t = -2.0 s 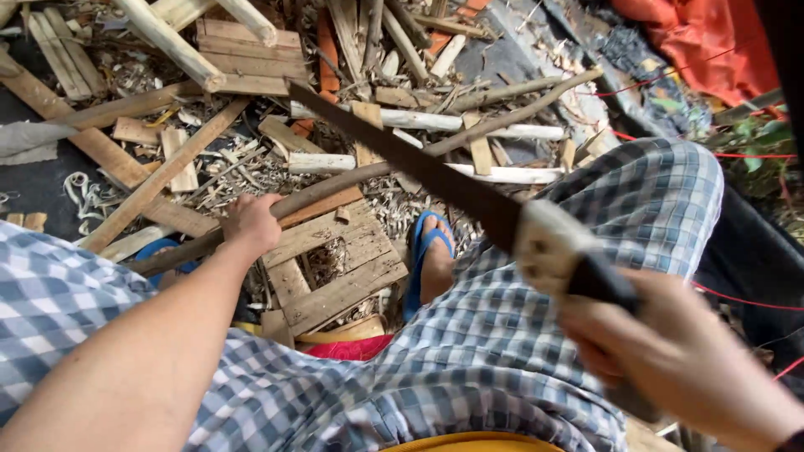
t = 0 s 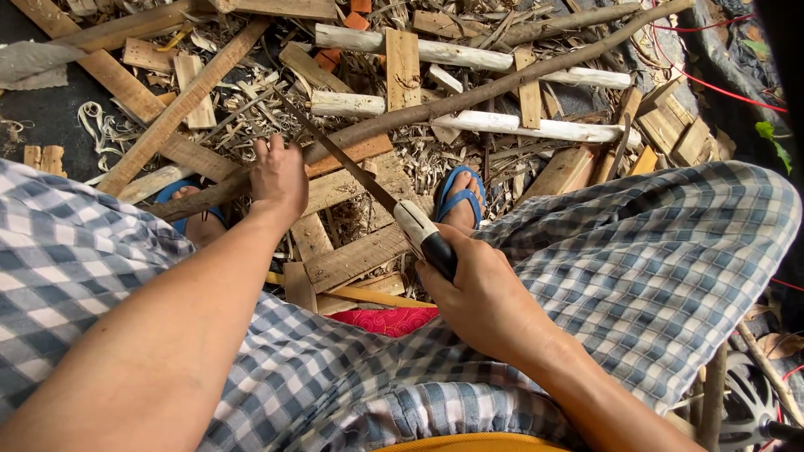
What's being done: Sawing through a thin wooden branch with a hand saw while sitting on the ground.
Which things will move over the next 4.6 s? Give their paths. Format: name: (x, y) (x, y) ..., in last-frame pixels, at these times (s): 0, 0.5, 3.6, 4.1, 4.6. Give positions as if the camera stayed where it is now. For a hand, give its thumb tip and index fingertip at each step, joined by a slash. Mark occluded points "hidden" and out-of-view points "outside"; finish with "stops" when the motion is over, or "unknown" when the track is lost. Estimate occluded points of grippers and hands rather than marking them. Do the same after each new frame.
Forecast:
hand saw with black and white handle: (389, 203) (394, 207) (375, 167) (392, 205) (395, 224)
long thin brown branch: (427, 110) (421, 106) (443, 110) stops
right hand: (423, 273)/(431, 282) (425, 277)/(419, 236) (397, 235)/(392, 216) (417, 272)/(415, 239) (423, 285)/(429, 265)

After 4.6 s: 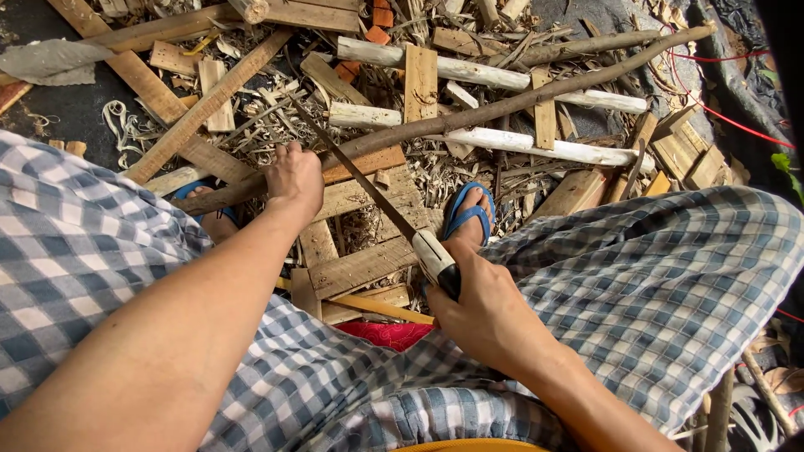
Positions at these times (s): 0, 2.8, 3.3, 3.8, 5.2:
hand saw with black and white handle: (408, 231) (358, 174) (363, 179) (359, 175) (395, 197)
long thin brown branch: (452, 122) (458, 108) (469, 121) (464, 114) (446, 103)
left hand: (297, 175)/(303, 180) (293, 152)/(287, 145) (313, 161)/(308, 159) (320, 185)/(300, 173) (288, 161)/(289, 140)
right hand: (433, 292)/(440, 273) (371, 230)/(370, 195) (385, 233)/(382, 200) (378, 232)/(378, 199) (410, 245)/(401, 210)

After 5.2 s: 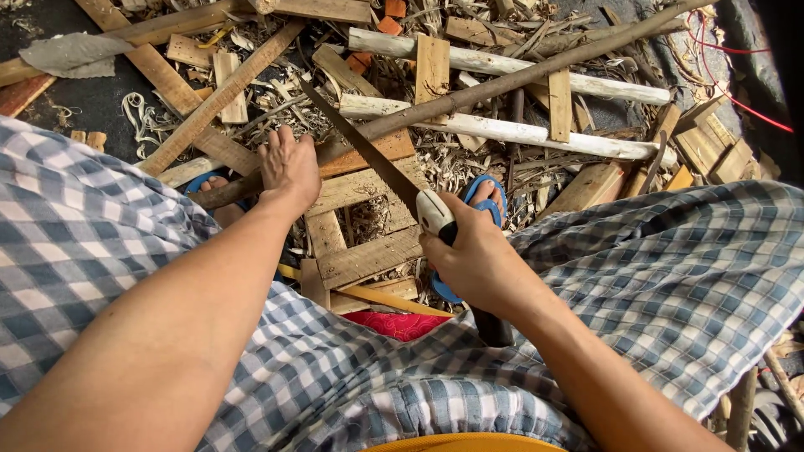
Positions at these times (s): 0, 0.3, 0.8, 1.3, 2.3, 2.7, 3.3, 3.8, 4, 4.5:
hand saw with black and white handle: (410, 195) (406, 198) (413, 194) (412, 192) (415, 198) (388, 175) (410, 209) (394, 202) (368, 169) (378, 181)
left hand: (302, 157)/(304, 136) (299, 151)/(309, 139) (304, 156)/(313, 151) (309, 158)/(313, 148) (278, 134)/(265, 128) (304, 143)/(313, 147) (305, 145)/(313, 147) (299, 147)/(303, 152) (313, 156)/(313, 160) (306, 148)/(311, 153)
right hand: (424, 243)/(416, 208) (425, 247)/(419, 200) (426, 243)/(422, 195) (425, 241)/(417, 195) (427, 250)/(422, 204) (400, 219)/(397, 189) (418, 247)/(411, 221) (402, 238)/(400, 212) (383, 216)/(377, 182) (397, 223)/(393, 194)

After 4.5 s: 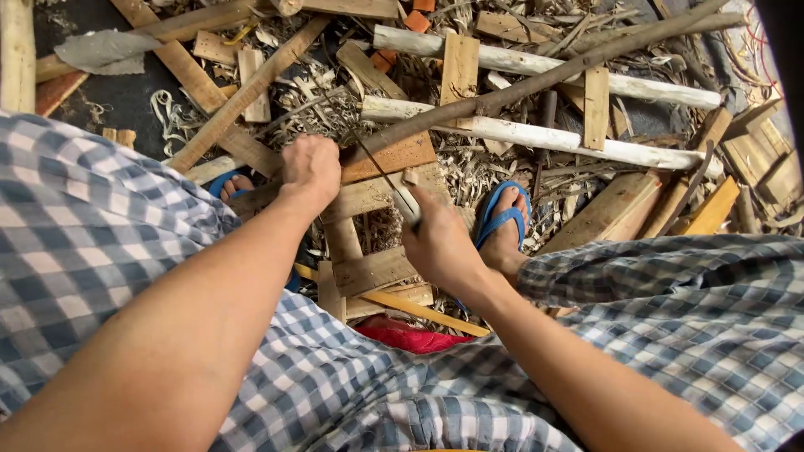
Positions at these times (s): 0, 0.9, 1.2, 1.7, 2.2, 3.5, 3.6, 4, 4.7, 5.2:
hand saw with black and white handle: (392, 186) (388, 170) (407, 194) (394, 184) (435, 211) (427, 223) (422, 216) (423, 213) (384, 175) (389, 179)
long thin brown branch: (490, 102) (487, 93) (482, 90) (478, 87) (481, 98) (483, 94) (479, 89) (482, 92) (477, 90) (491, 103)
right hand: (409, 229)/(406, 199) (402, 215)/(396, 192) (416, 238)/(413, 213) (405, 228)/(404, 201) (437, 251)/(433, 224) (431, 263)/(424, 232) (426, 255)/(419, 226) (423, 253)/(419, 222) (394, 220)/(392, 196) (401, 219)/(399, 199)

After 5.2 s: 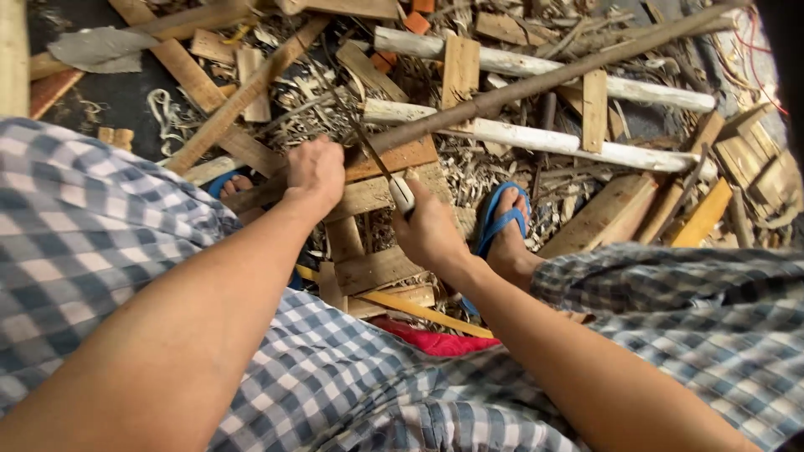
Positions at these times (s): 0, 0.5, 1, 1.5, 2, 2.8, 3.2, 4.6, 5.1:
hand saw with black and white handle: (388, 177) (376, 169) (379, 160) (382, 161) (384, 167) (401, 193) (424, 231) (426, 233) (430, 236)
long thin brown branch: (490, 100) (483, 93) (488, 89) (490, 96) (490, 97) (476, 88) stops
left hand: (327, 159)/(330, 161) (322, 155)/(326, 162) (327, 149)/(331, 151) (327, 157)/(328, 159) (320, 148)/(323, 151) (319, 143)/(324, 149) (319, 140)/(315, 144) (322, 141)/(324, 146) (326, 140)/(321, 149)
right hand: (400, 218)/(398, 197) (387, 212)/(384, 189) (390, 204)/(387, 182) (389, 207)/(387, 180) (392, 207)/(388, 184) (403, 236)/(401, 203) (426, 268)/(419, 234) (428, 266)/(424, 235) (430, 270)/(422, 240)

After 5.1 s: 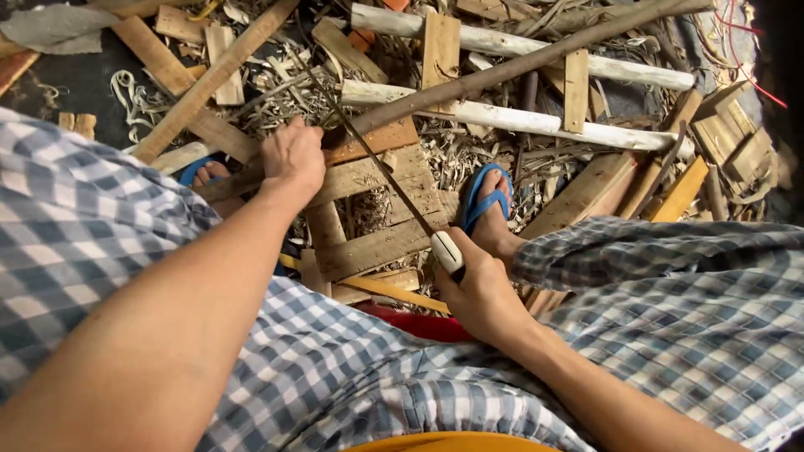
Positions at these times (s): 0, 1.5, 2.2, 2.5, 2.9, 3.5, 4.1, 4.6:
hand saw with black and white handle: (428, 231) (436, 234) (385, 171) (424, 172) (424, 189) (417, 197) (417, 196) (403, 183)
left hand: (321, 133)/(316, 142) (325, 153)/(328, 147) (320, 155)/(318, 148) (328, 155)/(321, 143) (320, 155)/(318, 139) (324, 135)/(292, 135) (311, 121)/(291, 147) (301, 128)/(284, 144)
right hand: (428, 265)/(420, 235) (437, 267)/(430, 237) (400, 213)/(394, 198) (424, 220)/(422, 202) (425, 232)/(422, 209) (421, 242)/(416, 219) (424, 242)/(419, 214) (411, 230)/(405, 207)

